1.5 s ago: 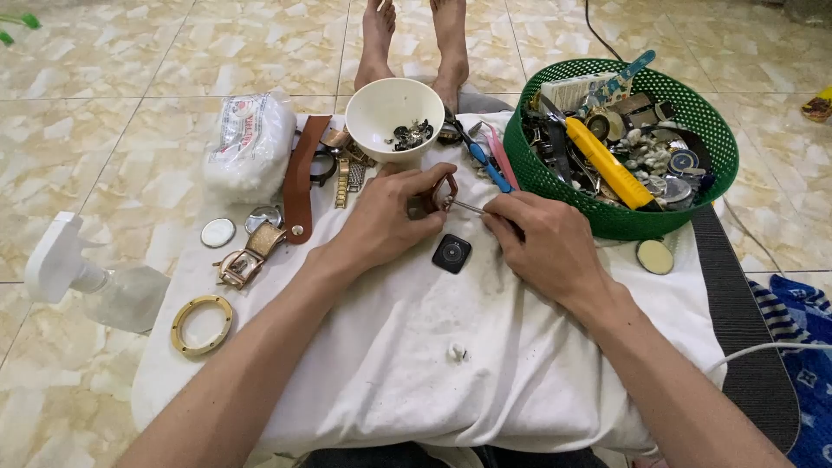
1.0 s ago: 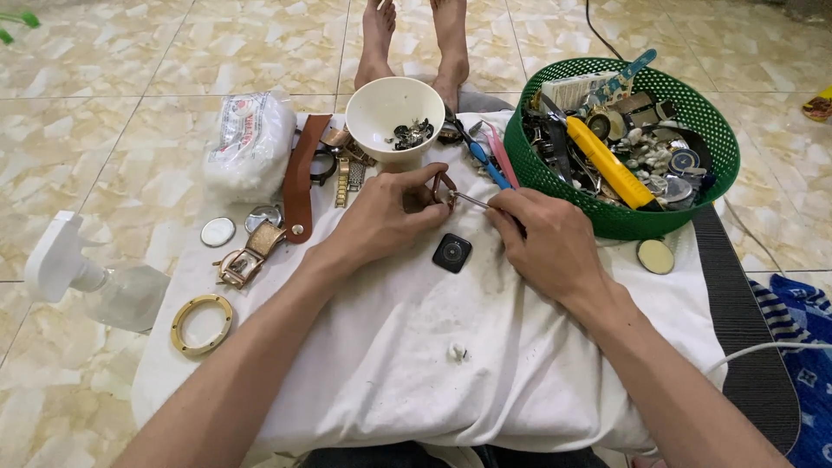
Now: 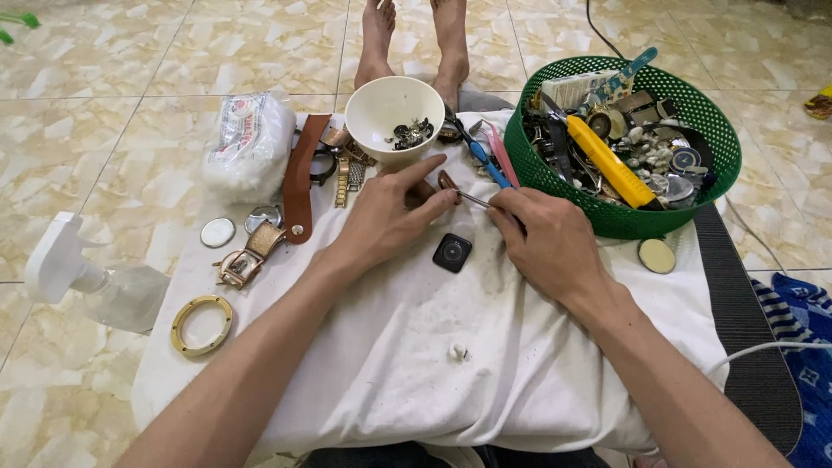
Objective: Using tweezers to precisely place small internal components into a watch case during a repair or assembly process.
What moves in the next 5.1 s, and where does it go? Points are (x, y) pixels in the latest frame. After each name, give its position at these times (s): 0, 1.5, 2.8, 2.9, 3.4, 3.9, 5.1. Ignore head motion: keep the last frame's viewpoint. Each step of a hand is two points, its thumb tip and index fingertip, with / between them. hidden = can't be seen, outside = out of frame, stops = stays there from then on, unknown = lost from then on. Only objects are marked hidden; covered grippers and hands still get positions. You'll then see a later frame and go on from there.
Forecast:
left hand: (452, 195)/(445, 164) (455, 204)/(454, 167) (449, 213)/(432, 181) (449, 211)/(430, 181) (449, 208)/(435, 179) (449, 209)/(435, 180) (449, 209)/(463, 202)

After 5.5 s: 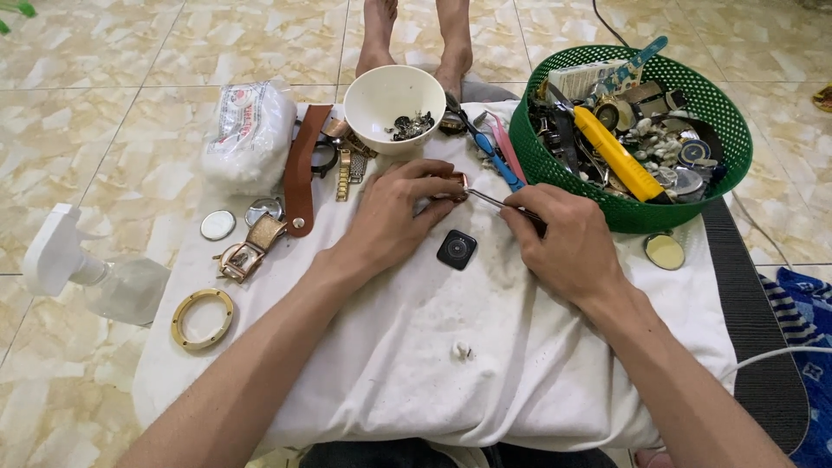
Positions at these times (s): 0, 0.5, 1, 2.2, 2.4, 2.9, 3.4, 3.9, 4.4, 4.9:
left hand: (453, 205)/(471, 191) (461, 205)/(469, 183) (453, 174)/(456, 177) (461, 193)/(458, 167) (463, 197)/(461, 170) (457, 197)/(463, 181) (451, 198)/(467, 179) (452, 194)/(473, 176) (452, 196)/(468, 186) (455, 193)/(466, 188)

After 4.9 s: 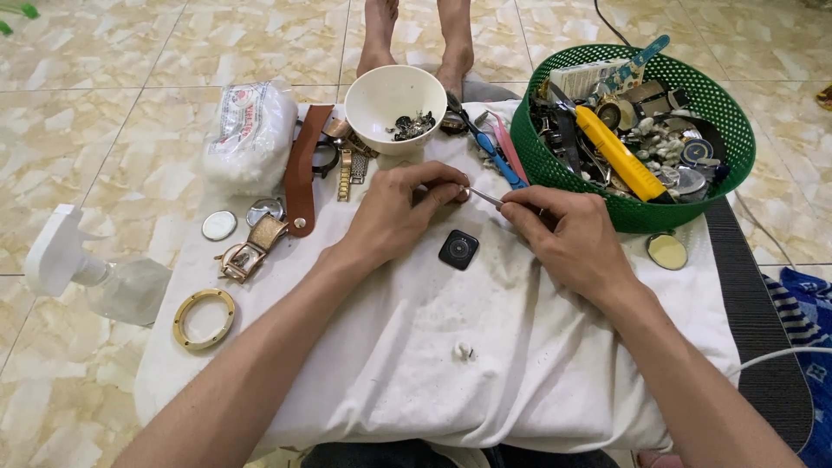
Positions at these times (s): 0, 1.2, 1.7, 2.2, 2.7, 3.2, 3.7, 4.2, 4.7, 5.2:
left hand: (455, 192)/(466, 187) (453, 184)/(464, 183) (453, 184)/(464, 183) (454, 185)/(465, 184) (460, 193)/(463, 176) (465, 207)/(451, 156) (456, 206)/(459, 175) (459, 202)/(463, 192) (459, 203)/(457, 198) (460, 202)/(458, 198)

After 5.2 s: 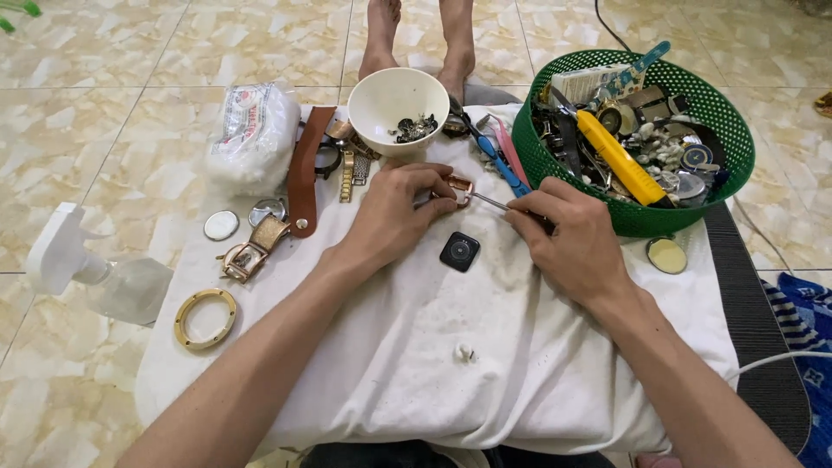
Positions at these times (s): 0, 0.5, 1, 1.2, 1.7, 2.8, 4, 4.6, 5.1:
left hand: (461, 204)/(458, 200) (462, 205)/(457, 200) (466, 213)/(450, 175) (466, 214)/(448, 182) (466, 209)/(456, 183) (461, 209)/(460, 188) (463, 208)/(465, 179) (462, 208)/(473, 190) (460, 210)/(472, 176)
right hand: (512, 206)/(511, 213) (508, 203)/(512, 202) (507, 201)/(502, 205) (514, 198)/(503, 201) (510, 208)/(499, 206) (511, 201)/(501, 200) (512, 203)/(500, 201) (513, 206)/(506, 202) (515, 204)/(507, 202)

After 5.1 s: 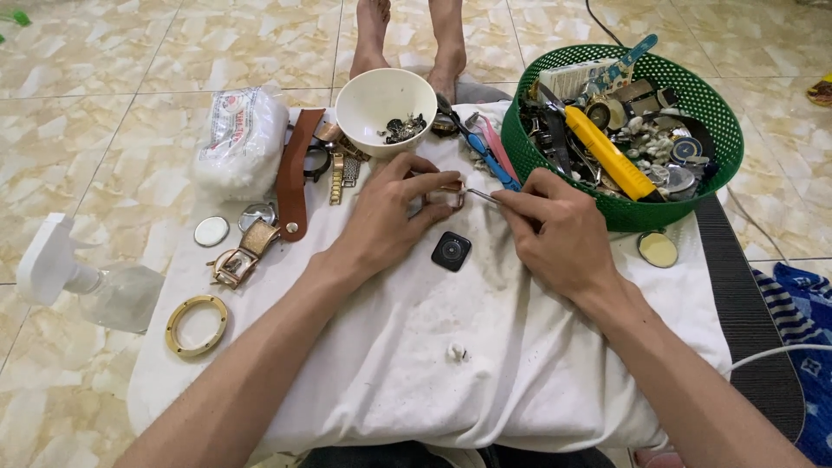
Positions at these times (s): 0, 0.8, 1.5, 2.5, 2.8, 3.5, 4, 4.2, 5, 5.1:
left hand: (451, 209)/(463, 175) (452, 209)/(468, 194) (452, 210)/(470, 193) (443, 206)/(462, 166) (443, 204)/(460, 166) (446, 204)/(463, 180) (445, 195)/(456, 193) (443, 203)/(455, 175) (454, 206)/(448, 159) (454, 207)/(452, 174)

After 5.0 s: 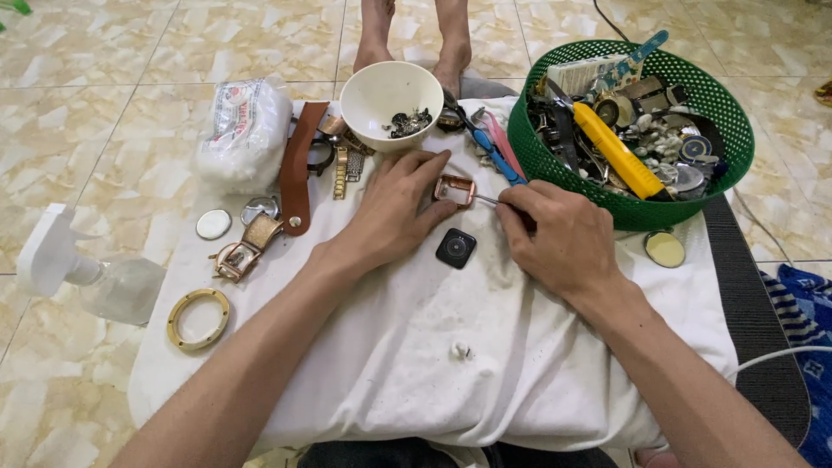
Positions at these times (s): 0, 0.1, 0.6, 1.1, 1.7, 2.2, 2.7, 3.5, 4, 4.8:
metal curved-tip tweezers: (502, 204) (502, 202) (503, 202) (503, 202) (504, 205) (504, 207) (503, 205) (505, 200) (505, 202) (507, 179)
left hand: (458, 202)/(452, 154) (458, 203)/(456, 169) stops
right hand: (505, 200)/(501, 200) (504, 198)/(498, 200) (505, 198)/(498, 200) (506, 198)/(498, 201) (503, 202)/(498, 201) (507, 202)/(499, 204) (507, 202)/(500, 203) (508, 194)/(503, 198) (508, 197)/(504, 201) (507, 175)/(505, 179)

